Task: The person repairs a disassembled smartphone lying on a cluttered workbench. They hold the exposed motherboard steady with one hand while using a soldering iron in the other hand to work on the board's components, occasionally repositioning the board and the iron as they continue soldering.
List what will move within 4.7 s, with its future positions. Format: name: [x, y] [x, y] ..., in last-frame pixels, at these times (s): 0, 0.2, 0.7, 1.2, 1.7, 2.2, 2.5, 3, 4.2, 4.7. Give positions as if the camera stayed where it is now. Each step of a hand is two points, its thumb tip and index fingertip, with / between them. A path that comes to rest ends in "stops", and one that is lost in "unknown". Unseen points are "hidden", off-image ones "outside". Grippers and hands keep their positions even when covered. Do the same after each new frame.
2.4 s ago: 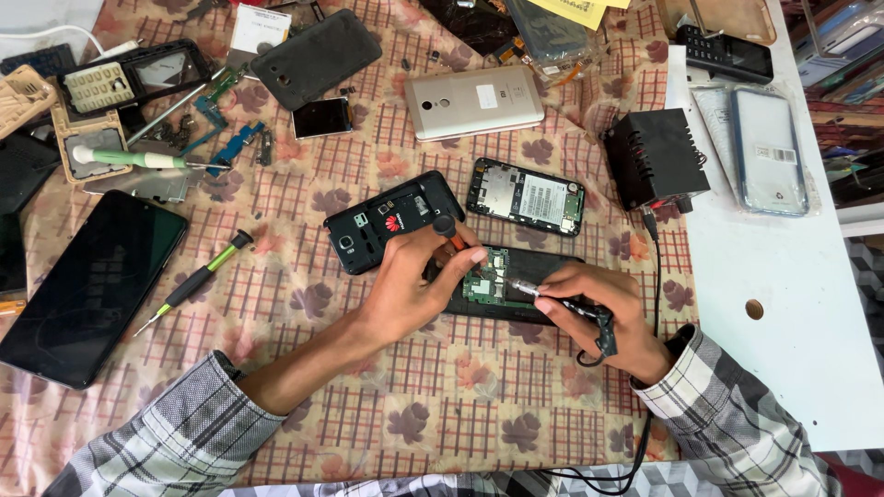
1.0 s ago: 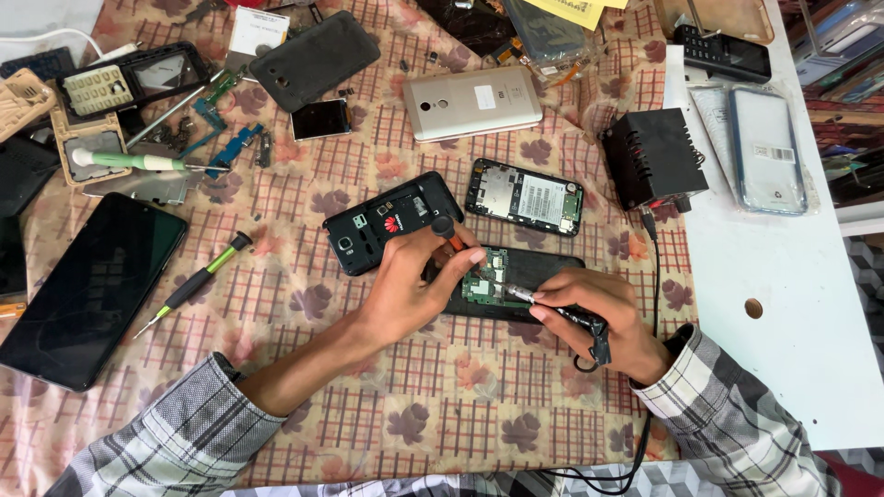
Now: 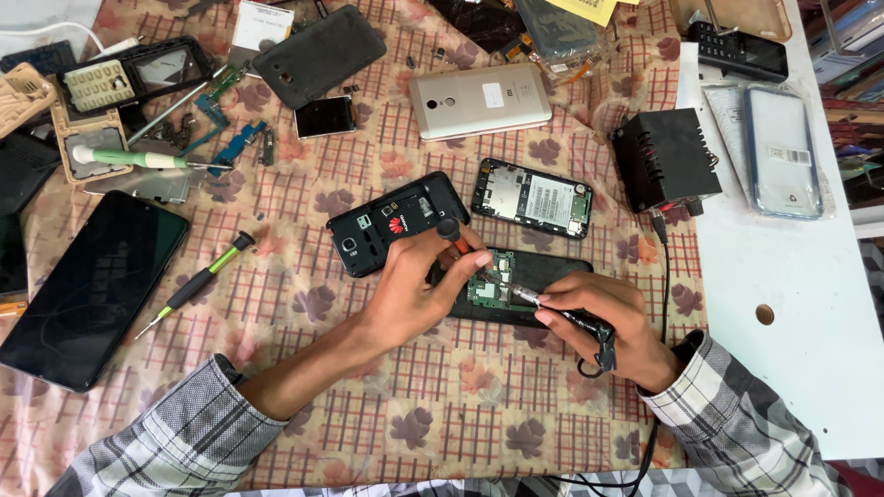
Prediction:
black corded soldering iron: [564, 311] [562, 311] [562, 302] [563, 296] [567, 293] [575, 285] [578, 284] [579, 287] [564, 308] [570, 303]
right hand: [540, 318]/[548, 304] [538, 319]/[547, 307] [539, 307]/[548, 297] [541, 298]/[550, 292] [549, 292]/[557, 285] [557, 281]/[561, 274] [559, 282]/[564, 275] [563, 286]/[569, 283] [548, 307]/[558, 304] [555, 300]/[562, 297]

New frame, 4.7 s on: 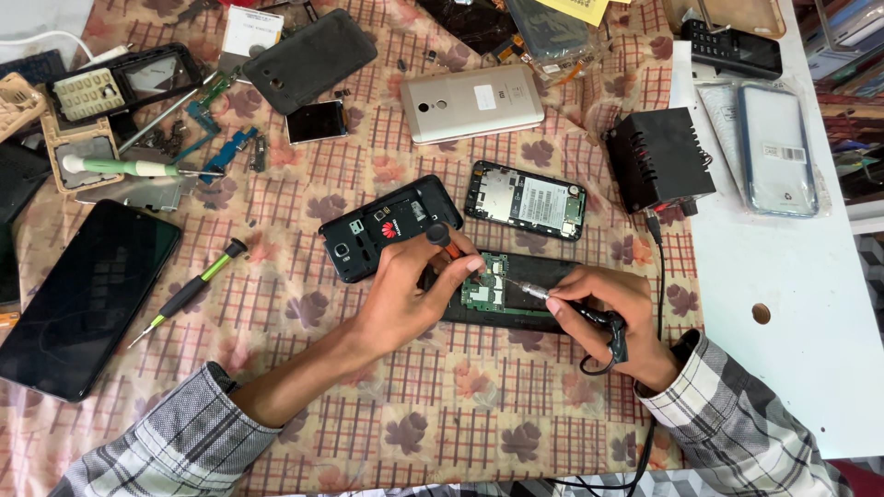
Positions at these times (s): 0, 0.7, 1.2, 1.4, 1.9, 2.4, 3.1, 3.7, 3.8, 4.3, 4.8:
black corded soldering iron: [566, 304] [564, 306] [566, 304] [567, 299] [570, 295] [569, 293] [566, 295] [569, 292] stops
right hand: [552, 300]/[558, 297] [549, 305]/[554, 300] [554, 302]/[554, 294] [552, 299]/[552, 292] [557, 293]/[555, 289] [556, 291]/[553, 287] [552, 296]/[553, 289] [554, 291]/[556, 287] [557, 288]/[555, 284] [560, 288]/[560, 286] [564, 286]/[561, 284]

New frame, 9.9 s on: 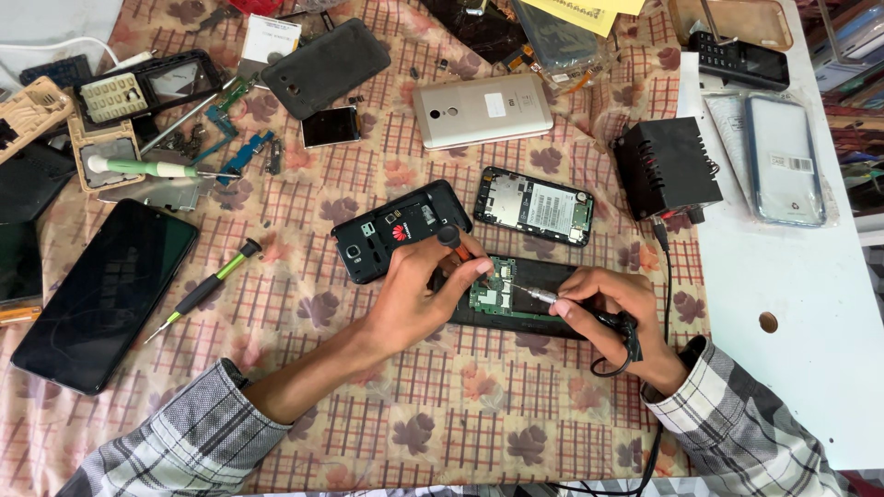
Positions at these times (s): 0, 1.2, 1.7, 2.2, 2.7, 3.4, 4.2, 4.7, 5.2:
right hand: [561, 303]/[566, 303] [546, 315]/[549, 306] [548, 313]/[552, 306] [551, 311]/[560, 305] [552, 305]/[557, 306] [569, 307]/[574, 295] [566, 304]/[572, 304] [561, 314]/[565, 310] [562, 312]/[570, 312]

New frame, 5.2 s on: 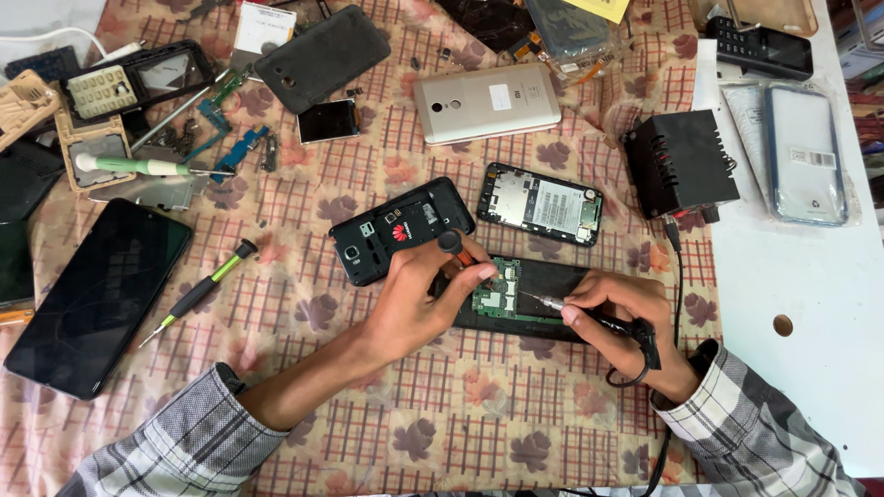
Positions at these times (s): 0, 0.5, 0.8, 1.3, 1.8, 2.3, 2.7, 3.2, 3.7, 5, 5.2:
black corded soldering iron: [591, 313] [591, 313] [590, 315] [584, 316] [590, 313] [590, 314] [588, 314] [586, 314] [592, 315] [593, 314] [604, 287]
right hand: [568, 310]/[576, 310] [569, 310]/[578, 311] [568, 311]/[572, 308] [563, 318]/[570, 312] [567, 311]/[570, 310] [568, 312]/[568, 311] [564, 313]/[569, 313] [563, 313]/[569, 315] [568, 314]/[575, 308] [580, 303]/[580, 308] [591, 292]/[593, 277]

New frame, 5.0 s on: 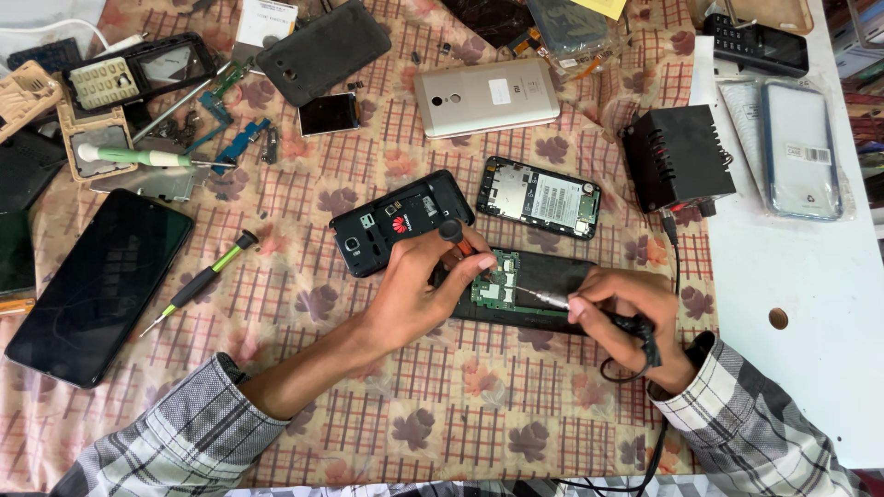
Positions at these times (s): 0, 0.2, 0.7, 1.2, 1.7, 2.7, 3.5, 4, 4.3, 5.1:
black corded soldering iron: [591, 309] [602, 283] [605, 281] [593, 293] [586, 293] [588, 295] [587, 295] [587, 295] [582, 299] [563, 325]
right hand: [578, 298]/[578, 303] [589, 288]/[591, 273] [594, 284]/[597, 274] [578, 293]/[585, 287] [569, 294]/[568, 289] [572, 289]/[569, 293] [569, 292]/[566, 293] [570, 290]/[565, 285] [566, 295]/[564, 291] [541, 323]/[541, 311]

